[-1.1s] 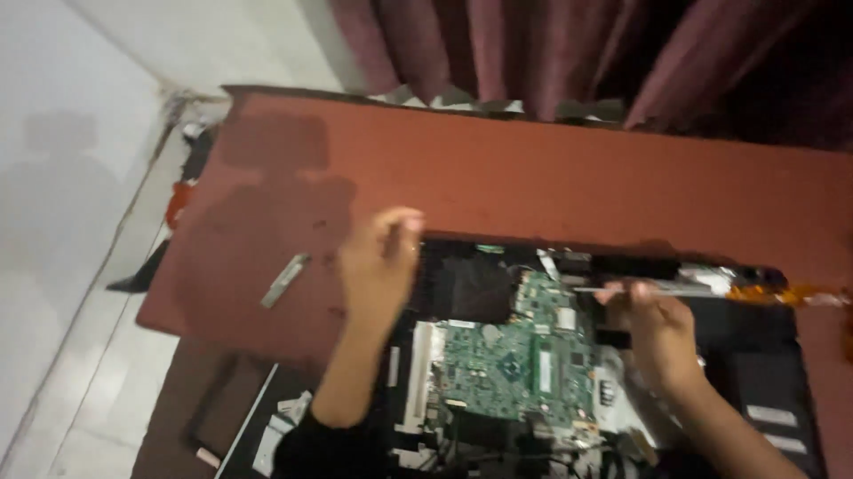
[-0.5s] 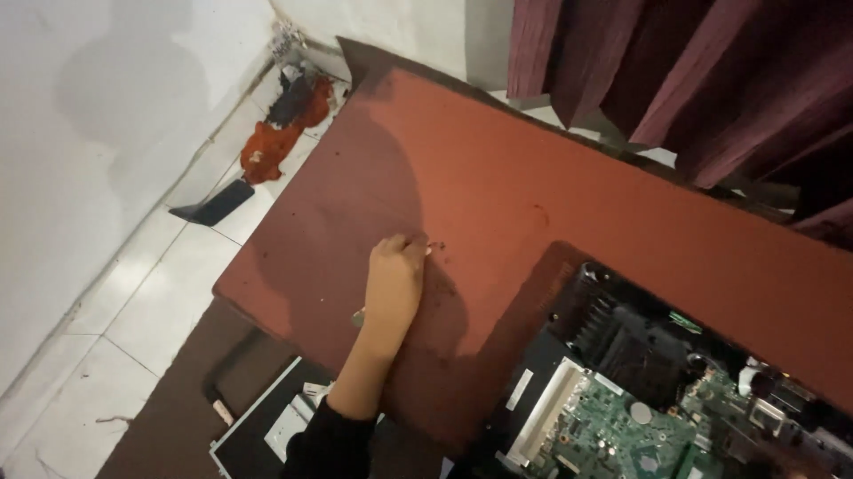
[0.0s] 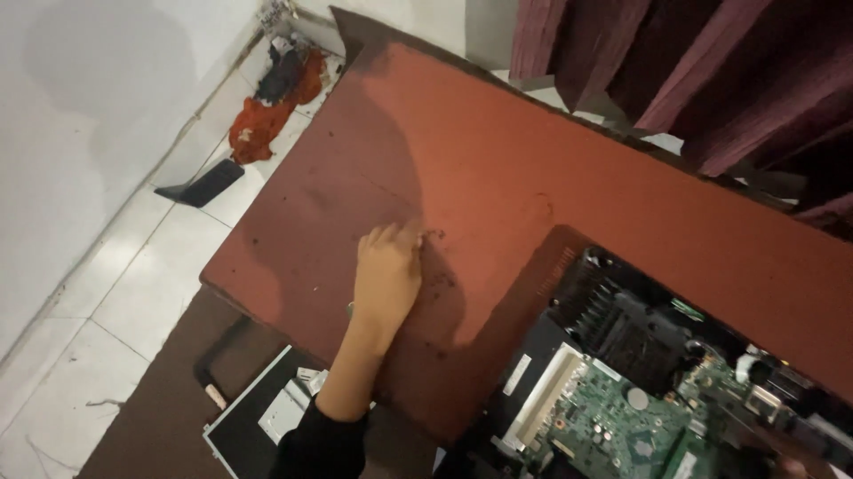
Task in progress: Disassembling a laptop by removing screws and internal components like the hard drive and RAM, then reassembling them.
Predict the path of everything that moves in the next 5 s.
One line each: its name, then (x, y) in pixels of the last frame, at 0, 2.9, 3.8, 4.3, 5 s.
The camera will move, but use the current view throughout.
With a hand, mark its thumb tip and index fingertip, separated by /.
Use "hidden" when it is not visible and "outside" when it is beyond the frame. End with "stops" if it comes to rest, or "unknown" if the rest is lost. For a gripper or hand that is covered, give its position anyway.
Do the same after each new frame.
silver laptop hard drive: hidden (331, 345) (325, 335) (341, 333) (485, 407)
left hand: (418, 240)/(421, 235) (318, 394)/(329, 389) (337, 353)/(336, 348) (339, 347)/(332, 356) (423, 467)/(416, 413)

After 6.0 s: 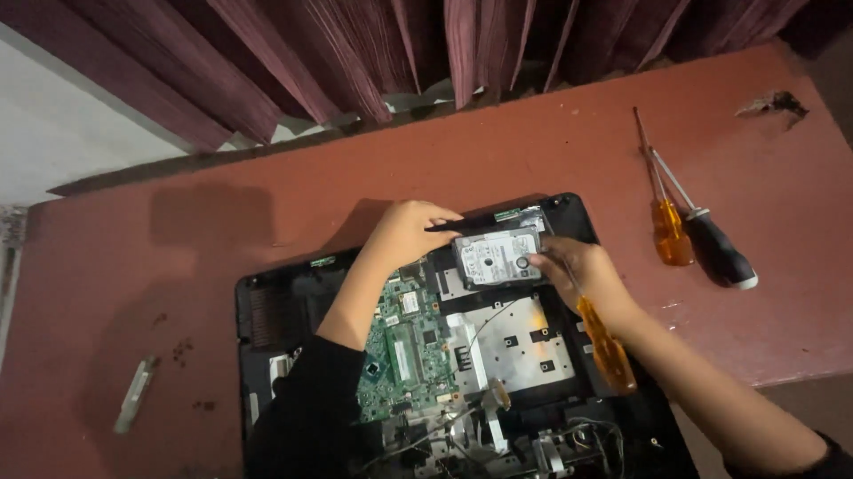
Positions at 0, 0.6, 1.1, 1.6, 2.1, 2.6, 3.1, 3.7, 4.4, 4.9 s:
silver laptop hard drive: (498, 258) (482, 267) (477, 269) (470, 269) stops
long orange-handled screwdriver: (590, 317) (520, 316) (508, 322) (493, 319) (498, 320) (509, 330) (497, 341) (613, 297) (618, 250) (472, 281)
left hand: (455, 234)/(459, 214) (461, 236)/(458, 217) (460, 234)/(459, 216) (459, 234)/(458, 216) (459, 236)/(455, 220) (461, 237)/(455, 220) (460, 233)/(457, 218) (472, 266)/(458, 217) (484, 291)/(463, 215) (381, 338)/(355, 280)
right hand: (533, 257)/(535, 249) (510, 264)/(515, 234) (504, 266)/(510, 232) (501, 266)/(505, 230) (506, 276)/(500, 230) (497, 283)/(494, 253) (484, 287)/(484, 269) (602, 216)/(579, 187) (541, 262)/(525, 273) (621, 253)/(625, 264)

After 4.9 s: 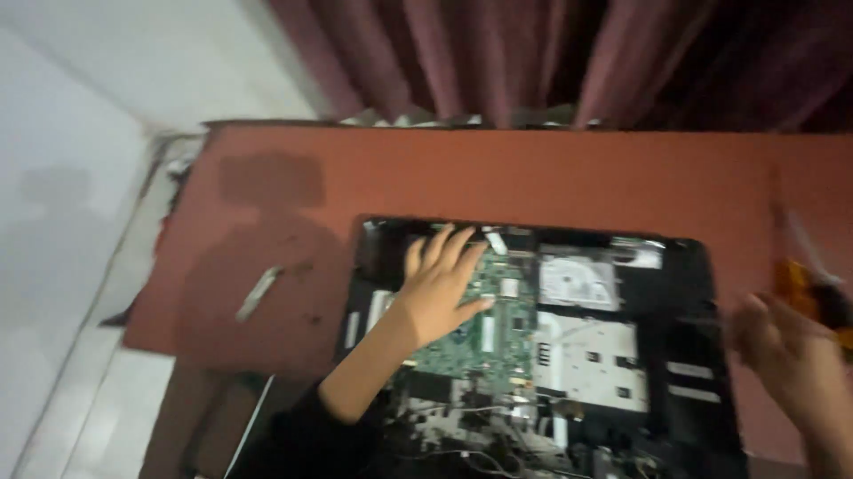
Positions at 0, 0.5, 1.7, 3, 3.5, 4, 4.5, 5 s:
long orange-handled screwdriver: (601, 279) (445, 252) (367, 181) outside outside outside outside outside
tiny dark screw: hidden hidden hidden (611, 319) (591, 334) (594, 333) (599, 343) hidden
left hand: (488, 304)/(482, 246) (358, 382)/(334, 341) (373, 394)/(349, 348) (596, 334)/(603, 325) (581, 331)/(588, 329) (585, 333)/(592, 332) (588, 343)/(599, 336) (557, 262)/(571, 248)
right hand: (743, 312)/(741, 325) (381, 238)/(375, 229) (316, 196)/(317, 206) (739, 432)/(700, 403) (725, 447)/(680, 412) (714, 441)/(675, 413) (722, 442)/(682, 411) (775, 429)/(747, 405)

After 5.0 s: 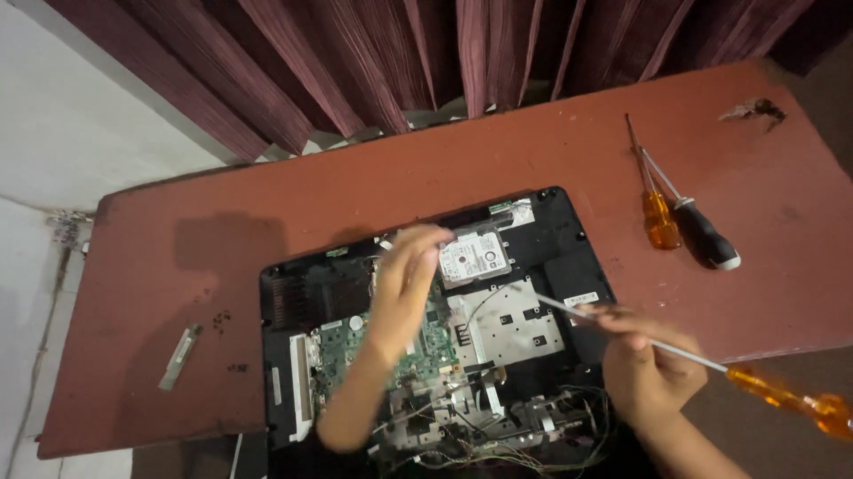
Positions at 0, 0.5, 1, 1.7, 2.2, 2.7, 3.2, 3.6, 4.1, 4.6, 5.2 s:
long orange-handled screwdriver: (733, 374) (640, 182) (592, 164) (564, 179) (553, 179) (524, 171) (533, 178) (537, 219) (542, 193) (536, 188) (532, 202)
left hand: (428, 254)/(444, 234) (418, 249)/(394, 221) (449, 207)/(443, 191) (459, 208)/(455, 204) (458, 207)/(456, 204) (460, 210)/(460, 202) stops
right hand: (631, 336)/(608, 323) (569, 187)/(547, 197) (536, 186)/(527, 204) (520, 200)/(521, 219) (508, 206)/(521, 219) (501, 208)/(505, 213) (496, 215)/(510, 216) (500, 235)/(516, 228) (501, 227)/(512, 221) stops

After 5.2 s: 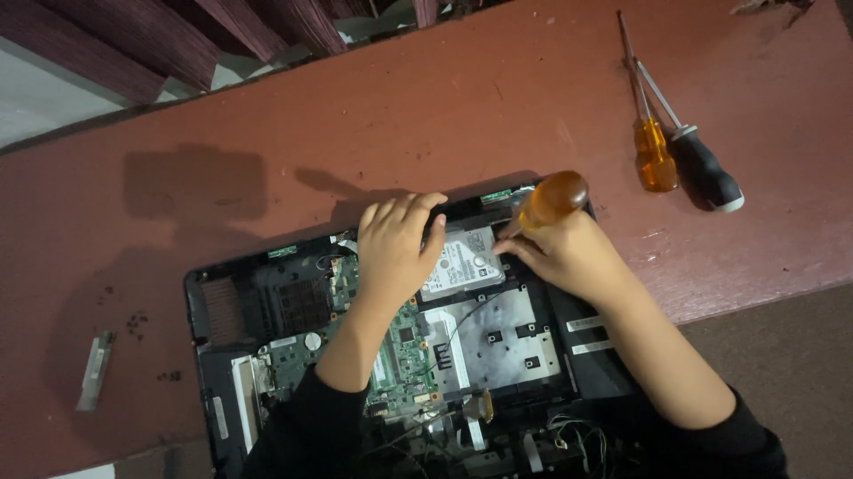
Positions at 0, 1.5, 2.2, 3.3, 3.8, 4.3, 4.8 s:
long orange-handled screwdriver: (538, 210) (494, 235) hidden (547, 229) hidden hidden hidden
left hand: (443, 217)/(442, 198) (526, 285)/(516, 225) (541, 232)/(568, 194) (581, 255)/(564, 213) (587, 240)/(585, 187) (546, 202)/(561, 185) (666, 323)/(680, 288)
right hand: (496, 245)/(504, 236) (515, 259)/(500, 243) (581, 251)/(533, 231) (517, 274)/(599, 220) (563, 187)/(618, 197) (645, 263)/(556, 213) (533, 233)/(611, 269)

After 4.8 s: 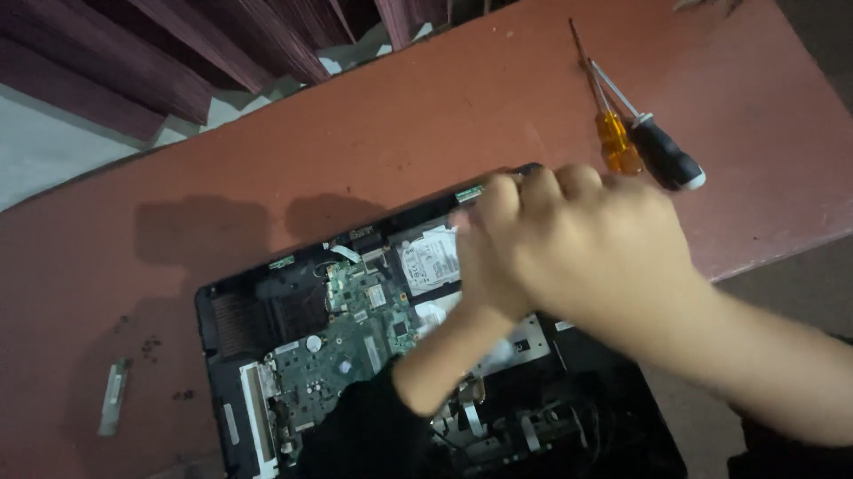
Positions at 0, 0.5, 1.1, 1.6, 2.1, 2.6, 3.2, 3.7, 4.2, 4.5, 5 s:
long orange-handled screwdriver: hidden hidden hidden (573, 169) (401, 227) (123, 320) (114, 339) (369, 263) (711, 292) (722, 322) (693, 311)
tiny dark screw: hidden hidden hidden hidden hidden hidden (9, 366) (213, 301) (483, 280) (488, 299) (498, 296)
left hand: (613, 273)/(622, 241) (607, 292)/(623, 240) (565, 294)/(590, 221) (279, 390)/(284, 340) (234, 427)/(219, 401) (263, 435)/(235, 402) (263, 432)/(234, 399) (259, 438)/(216, 405) (429, 351)/(414, 308) (498, 323)/(491, 298) (502, 301)/(503, 291)
right hand: (479, 199)/(545, 221) (539, 194)/(509, 183) (507, 285)/(501, 252) (606, 142)/(587, 123) unknown

